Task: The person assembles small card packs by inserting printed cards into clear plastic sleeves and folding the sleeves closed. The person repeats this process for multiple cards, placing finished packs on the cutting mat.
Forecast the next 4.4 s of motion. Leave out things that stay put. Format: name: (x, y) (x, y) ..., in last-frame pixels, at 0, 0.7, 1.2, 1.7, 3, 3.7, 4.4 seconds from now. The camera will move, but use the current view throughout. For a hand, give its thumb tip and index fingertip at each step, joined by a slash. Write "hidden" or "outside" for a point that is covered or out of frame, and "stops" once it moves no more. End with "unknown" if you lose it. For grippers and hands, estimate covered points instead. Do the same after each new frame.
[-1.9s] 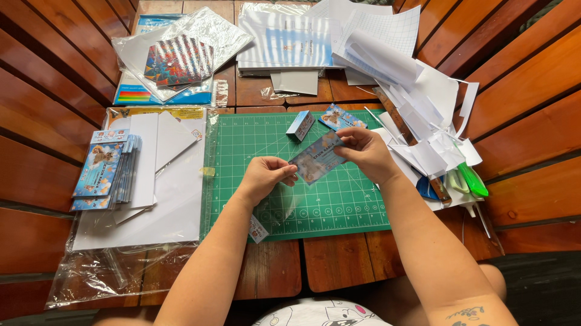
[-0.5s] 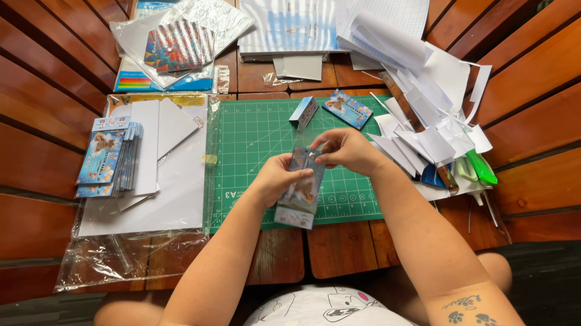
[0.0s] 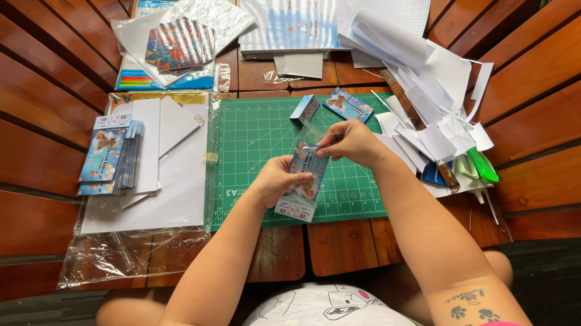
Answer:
blue printed card with black back: (306, 172) (307, 173) (306, 172) (305, 173) (290, 156) stops
clear plastic sleeve with header label: (304, 178) (304, 178) (304, 177) (303, 178) (290, 161) stops
left hand: (318, 179)/(312, 171) (317, 179)/(311, 170) (317, 177)/(311, 169) (319, 177)/(312, 170) (282, 172)/(301, 166) (302, 185)/(299, 171) (301, 185)/(298, 172)
right hand: (317, 156)/(321, 145) (322, 155)/(325, 147) (321, 156)/(321, 148) (320, 155)/(320, 149) (315, 177)/(315, 179) (322, 208)/(322, 205) (322, 201)/(317, 200)

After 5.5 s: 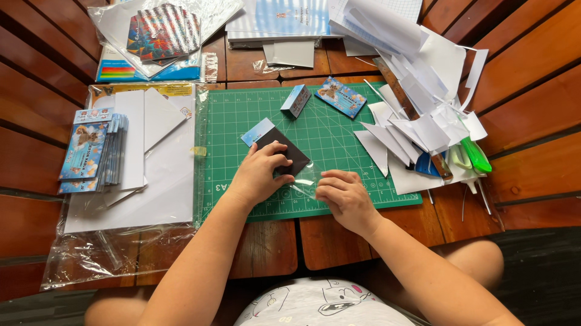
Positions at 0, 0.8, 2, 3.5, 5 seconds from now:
left hand: (293, 179)/(290, 166) (292, 179)/(290, 166) (293, 179)/(291, 163) (278, 139)/(277, 135) (284, 183)/(285, 176)
right hand: (318, 195)/(316, 197) (473, 130)/(461, 113) (469, 107)/(470, 90) (313, 164)/(311, 157) (322, 182)/(302, 177)

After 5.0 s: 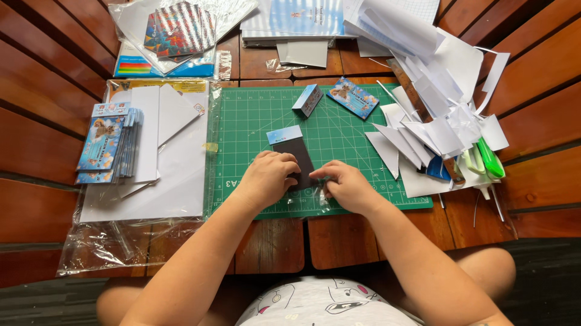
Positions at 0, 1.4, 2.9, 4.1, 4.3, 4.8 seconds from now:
left hand: (294, 183)/(295, 175) (294, 184)/(286, 183) (293, 181)/(285, 162) (292, 181)/(286, 170) (291, 183)/(278, 167) (297, 190)/(287, 163)
right hand: (332, 183)/(312, 178) (313, 183)/(305, 147) (315, 174)/(331, 134) (318, 179)/(306, 160) (319, 177)/(311, 156) (309, 183)/(304, 161)

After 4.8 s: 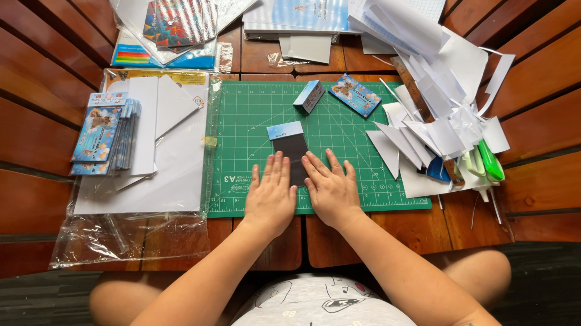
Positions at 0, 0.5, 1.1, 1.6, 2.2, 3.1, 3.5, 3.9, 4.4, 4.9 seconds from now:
blue printed card with black back: (292, 158) (295, 159) (304, 171) (326, 172) (55, 122) (93, 148) stops
clear plastic sleeve with header label: (291, 154) (294, 155) (304, 166) (328, 164) (54, 118) (95, 141) stops
empty clear plastic sleeve: hidden hidden hidden hidden hidden hidden (279, 197) (300, 165) (297, 165) (282, 161)
left hand: (296, 187)/(286, 159) (295, 155)/(278, 126) (305, 151)/(301, 141) (315, 170)/(320, 172) (71, 153)/(43, 126) (226, 199)/(221, 197) (253, 206)/(247, 201) (257, 165)/(247, 162) (256, 165)/(248, 167) (295, 179)/(298, 176)
right hand: (307, 180)/(304, 158) (309, 177)/(315, 163) (318, 172)/(336, 143) (335, 152)/(336, 151) (335, 161)/(336, 160) (296, 188)/(300, 165) (310, 184)/(310, 182) (347, 166)/(351, 164) (342, 162)/(347, 159) (320, 159)/(321, 146)

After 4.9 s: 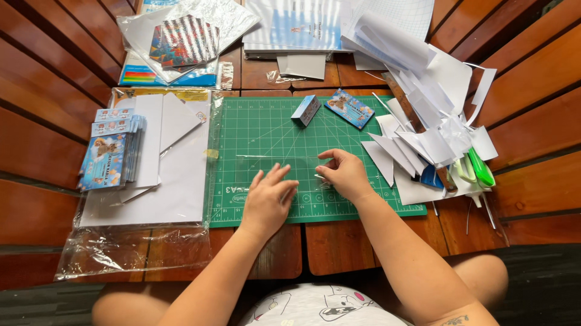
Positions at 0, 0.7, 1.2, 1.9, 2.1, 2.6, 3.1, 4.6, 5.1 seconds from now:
folded blue header label: (305, 110) (305, 109) (302, 109) (304, 180) (304, 209) (324, 216) (329, 223) (332, 224) (325, 199)
left hand: (295, 189)/(298, 186) (295, 196)/(297, 189) (295, 196)/(297, 190) (309, 188)/(307, 183) (316, 193)/(313, 200) (316, 193)/(315, 193) (317, 204)/(318, 203) (319, 210)/(320, 206) (313, 189)/(315, 189)
right hand: (318, 169)/(319, 157) (301, 123)/(311, 97) (303, 121)/(305, 93) (304, 187)/(303, 164) (309, 203)/(303, 180) (319, 194)/(318, 192) (317, 203)/(316, 202) (320, 206)/(324, 208) (321, 188)/(326, 184)

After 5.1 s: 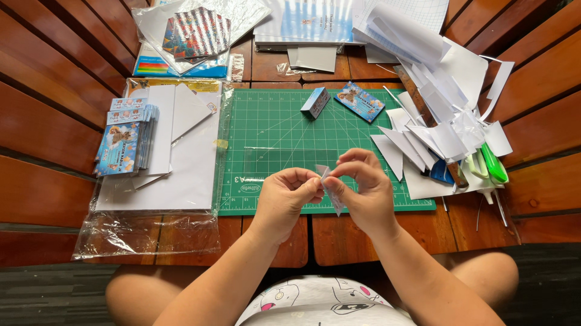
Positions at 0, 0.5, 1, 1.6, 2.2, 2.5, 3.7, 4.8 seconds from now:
folded blue header label: (331, 190) (321, 183) (320, 174) (319, 182) (315, 186) (306, 187) (379, 170) (385, 174)
left hand: (320, 181)/(322, 181) (321, 180)/(323, 178) (328, 180)/(322, 174) (321, 186)/(319, 187) (297, 179)/(298, 182) (303, 183)/(304, 182) (323, 176)/(329, 159) (328, 180)/(331, 160)
right hand: (328, 180)/(333, 176) (330, 175)/(330, 179) (332, 170)/(330, 174) (334, 166)/(333, 173) (333, 170)/(330, 177) (346, 184)/(330, 156) (378, 162)/(390, 156) (389, 170)/(393, 166)

